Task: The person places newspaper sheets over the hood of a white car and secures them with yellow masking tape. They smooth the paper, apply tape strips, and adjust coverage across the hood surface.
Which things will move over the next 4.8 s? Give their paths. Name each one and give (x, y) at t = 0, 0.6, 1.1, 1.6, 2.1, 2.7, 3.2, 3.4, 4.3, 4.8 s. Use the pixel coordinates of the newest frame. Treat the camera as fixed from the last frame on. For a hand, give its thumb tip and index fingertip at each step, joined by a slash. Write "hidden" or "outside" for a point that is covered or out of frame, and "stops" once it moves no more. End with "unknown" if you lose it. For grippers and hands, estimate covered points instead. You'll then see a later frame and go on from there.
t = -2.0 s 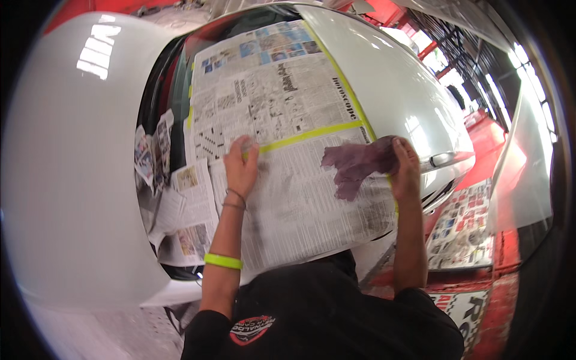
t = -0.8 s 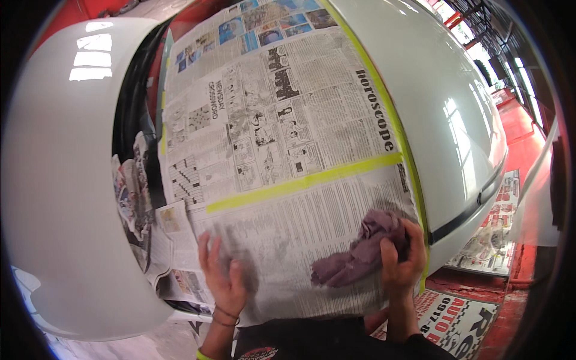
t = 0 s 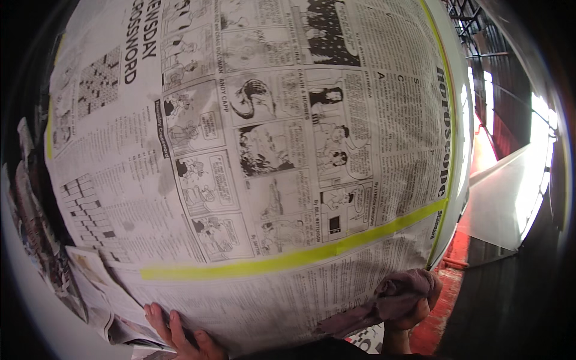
purple cloth rag: (385, 301) (396, 298) (404, 296) (394, 295) (370, 304) (370, 304) (370, 304) (370, 304) (424, 279) outside
left hand: (201, 331)/(170, 313) (215, 344)/(196, 334) (207, 347)/(193, 340) (202, 344)/(185, 333) (198, 320)/(174, 305) (195, 322)/(169, 306) (196, 323)/(169, 307) (195, 321)/(168, 306) (189, 298)/(158, 291) outside
right hand: (422, 301)/(417, 279) (445, 281)/(433, 266) (451, 275)/(438, 262) (445, 273)/(433, 257) (453, 182)/(462, 164) (436, 38)/(444, 38) outside (430, 26)/(436, 13) (437, 265)/(428, 261) outside/(279, 337)

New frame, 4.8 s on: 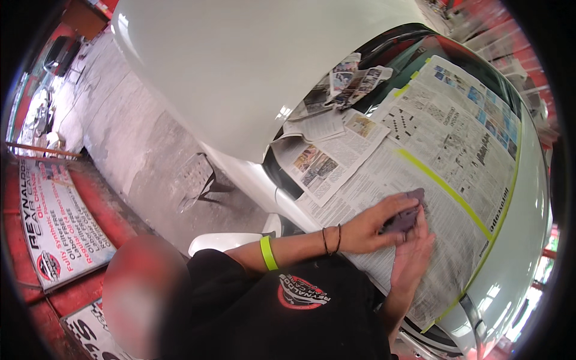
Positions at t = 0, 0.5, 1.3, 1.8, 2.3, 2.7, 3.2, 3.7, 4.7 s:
purple cloth rag: (404, 214) (275, 188) (292, 151) (301, 160) stops
yellowed newspaper sheet with photos: (353, 83) (353, 83) (363, 77) (399, 80) (437, 190) (450, 181) (474, 188) (454, 199) (452, 245)
yellow masking tape roll: (268, 253) (211, 278) (237, 257) (228, 241) (253, 210) (277, 213) (347, 142) (397, 65) (400, 220)
left hand: (398, 234)/(414, 203) (275, 196)/(277, 179) (310, 186)/(308, 163) (316, 159)/(311, 130) (413, 113)/(416, 104) (443, 71)/(445, 66) (523, 97)/(513, 78) (520, 141)/(520, 119) (469, 277)/(491, 261)
right hand: (434, 235)/(419, 209) (382, 224)/(385, 209) (349, 109)/(352, 104) (447, 112)/(451, 92) (518, 186)/(528, 145) (476, 235)/(494, 196) (475, 274)/(495, 253) (457, 286)/(467, 273) (464, 325)/(475, 317)

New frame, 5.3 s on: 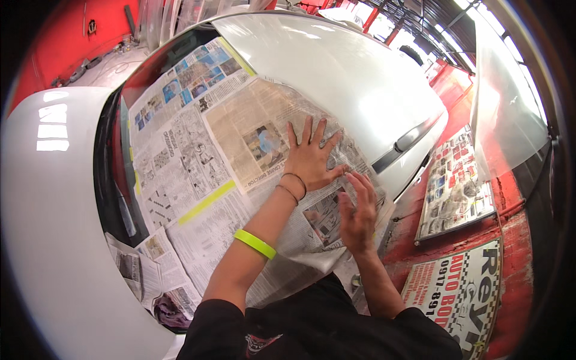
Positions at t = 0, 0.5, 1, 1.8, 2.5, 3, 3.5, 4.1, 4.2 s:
yellowed newspaper sheet with photos: (295, 171) (297, 173) (297, 165) (299, 186) stops
yellow masking tape roll: (255, 244) (253, 236) (251, 242) (239, 169) (249, 161) (252, 205) (242, 176) (229, 174) (232, 158)
left hand: (344, 166)/(338, 132) (343, 156)/(340, 126) (313, 131)/(315, 123) outside (298, 91)/(311, 84) (272, 144)/(295, 133) (258, 122)/(272, 110) (227, 194)/(227, 178) (221, 198)/(220, 183)
right hand: (340, 197)/(351, 179) (323, 115)/(331, 105) (302, 84)/(295, 82) (260, 185)/(221, 143) (263, 186)/(236, 145) (279, 234)/(239, 190) (258, 198)/(228, 152) (238, 194)/(217, 150) (238, 181)/(221, 139)

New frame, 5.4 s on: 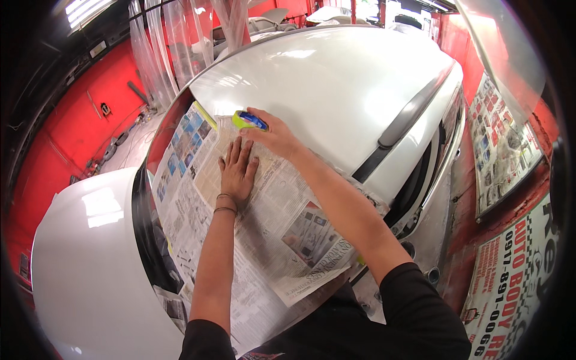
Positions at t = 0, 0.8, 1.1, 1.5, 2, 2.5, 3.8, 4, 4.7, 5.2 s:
yellow masking tape roll: (250, 121) (244, 144) (245, 137) (244, 136) (250, 128) (251, 128) (250, 131) (251, 131) (258, 127) (260, 122)
left hand: (254, 160)/(248, 141) (239, 143)/(228, 133) (238, 142)/(227, 132) (239, 142)/(225, 131) (239, 145)/(232, 134) (241, 144)/(236, 139) (241, 144)/(240, 135) (239, 144)/(240, 139) (187, 189)/(195, 185) (202, 244)/(198, 241)
right hand: (243, 132)/(248, 109) (239, 150)/(245, 141) (240, 147)/(240, 127) (243, 153)/(237, 120) (250, 146)/(243, 112) (250, 145)/(245, 111) (250, 114)/(253, 125) (249, 116)/(253, 125) (253, 119)/(261, 112) (255, 114)/(261, 115)

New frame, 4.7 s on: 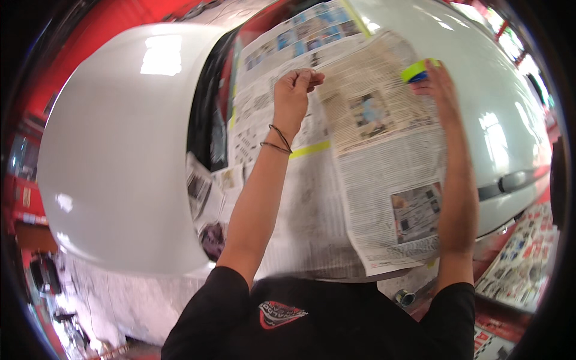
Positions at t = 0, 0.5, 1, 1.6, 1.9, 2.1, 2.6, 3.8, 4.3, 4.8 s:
yellow masking tape roll: (419, 71) (423, 68) (422, 71) (417, 71) (410, 77) (416, 76) (402, 68) (398, 60) (402, 61) (405, 60)
left hand: (308, 73)/(317, 74) (277, 137)/(272, 131) outside/(304, 358) outside (403, 140)/(396, 125) (412, 86)/(404, 70) (390, 64)/(396, 52) (396, 70)/(390, 56) (394, 70)/(390, 62) (394, 64)/(388, 55)
right hand: (426, 62)/(425, 60) (430, 60)/(423, 62) (429, 61)/(422, 65) (426, 61)/(416, 59) (405, 81)/(411, 66) (402, 87)/(416, 61) (405, 85)/(408, 73) (396, 82)/(399, 76) (397, 80)/(401, 74) (399, 79)/(404, 74)

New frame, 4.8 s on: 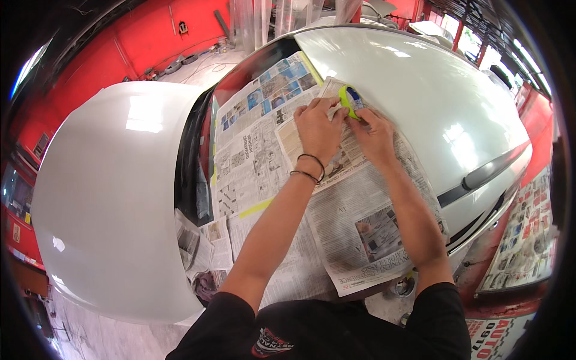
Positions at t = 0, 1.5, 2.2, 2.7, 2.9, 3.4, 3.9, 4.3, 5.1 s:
yellow masking tape roll: (352, 103) (341, 99) (375, 101) (383, 101) (385, 98) (383, 99) (381, 99) (383, 99) (405, 125)
left hand: (343, 109)/(337, 102) (327, 105)/(333, 108) (360, 100)/(359, 100) (350, 78)/(348, 79) (353, 76)/(350, 78) (356, 80)/(352, 79) (344, 80)/(340, 68) (351, 97)/(357, 81) (361, 100)/(357, 83)
right hand: (350, 120)/(354, 115) (353, 120)/(356, 106) (386, 105)/(375, 111) (399, 105)/(391, 101) (397, 104)/(391, 98) (393, 105)/(387, 98) (390, 106)/(384, 101) (391, 105)/(385, 99) (406, 127)/(410, 113)

